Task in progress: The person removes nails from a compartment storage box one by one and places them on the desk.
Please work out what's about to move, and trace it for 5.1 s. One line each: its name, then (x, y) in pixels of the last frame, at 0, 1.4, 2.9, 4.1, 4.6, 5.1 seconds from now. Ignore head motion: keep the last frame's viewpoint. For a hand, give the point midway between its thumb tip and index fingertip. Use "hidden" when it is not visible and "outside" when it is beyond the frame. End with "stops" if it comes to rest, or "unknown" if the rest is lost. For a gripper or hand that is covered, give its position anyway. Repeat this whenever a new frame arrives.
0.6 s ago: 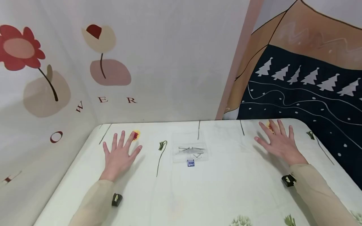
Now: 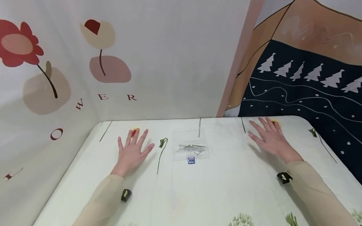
left hand: (145, 138) (174, 146) stops
right hand: (246, 128) (213, 132) (193, 146) (187, 148) (189, 148) (190, 145)

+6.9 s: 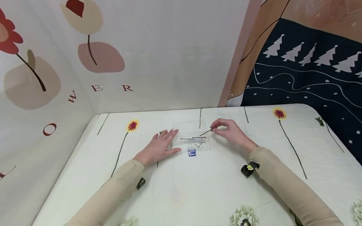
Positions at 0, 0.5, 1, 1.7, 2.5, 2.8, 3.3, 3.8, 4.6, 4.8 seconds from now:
long metal nail: (206, 132) (213, 131) (223, 128) (229, 129) (233, 133) stops
right hand: (207, 129) (214, 127) (224, 125) (231, 126) (234, 125) (233, 124) (224, 126) (215, 126) (201, 127) (197, 129)

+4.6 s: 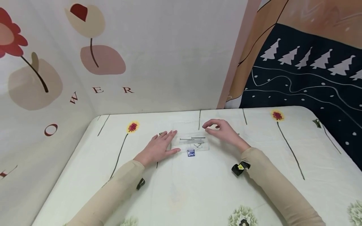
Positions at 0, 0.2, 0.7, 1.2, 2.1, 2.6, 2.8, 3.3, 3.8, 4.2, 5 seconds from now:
long metal nail: hidden hidden hidden hidden hidden hidden hidden (196, 138) (196, 137) (196, 134) (201, 130)
right hand: (200, 128) (196, 130) (191, 137) (190, 140) (190, 143) (191, 142) (191, 141) (191, 141) (190, 137) (190, 130) (195, 129)

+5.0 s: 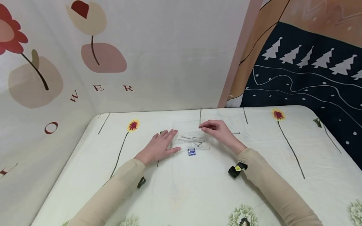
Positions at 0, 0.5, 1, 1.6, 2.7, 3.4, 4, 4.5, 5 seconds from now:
long metal nail: (201, 129) (207, 130) (214, 131) (224, 131) (230, 137) hidden hidden hidden hidden
right hand: (196, 128) (202, 130) (210, 130) (219, 130) (220, 130) (211, 131) (203, 133) (198, 134) (197, 139)

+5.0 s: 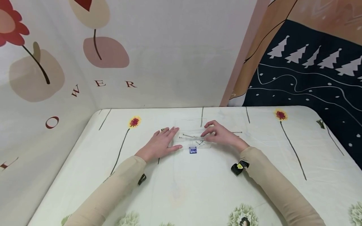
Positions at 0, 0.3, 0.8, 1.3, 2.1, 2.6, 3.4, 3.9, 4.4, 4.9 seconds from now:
right hand: (199, 138) (199, 139) (199, 141) (198, 140) (199, 141) (201, 137) (200, 141) (199, 141) (199, 137) (207, 132)

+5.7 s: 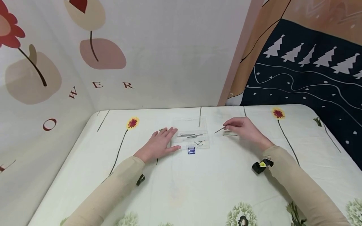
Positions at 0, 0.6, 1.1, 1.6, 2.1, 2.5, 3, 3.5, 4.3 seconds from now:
long metal nail: (220, 129) (230, 130) (235, 131) (238, 134) stops
right hand: (220, 126) (231, 126) (236, 129) (237, 128) (231, 128) (225, 129) (219, 130) (212, 132) (203, 133)

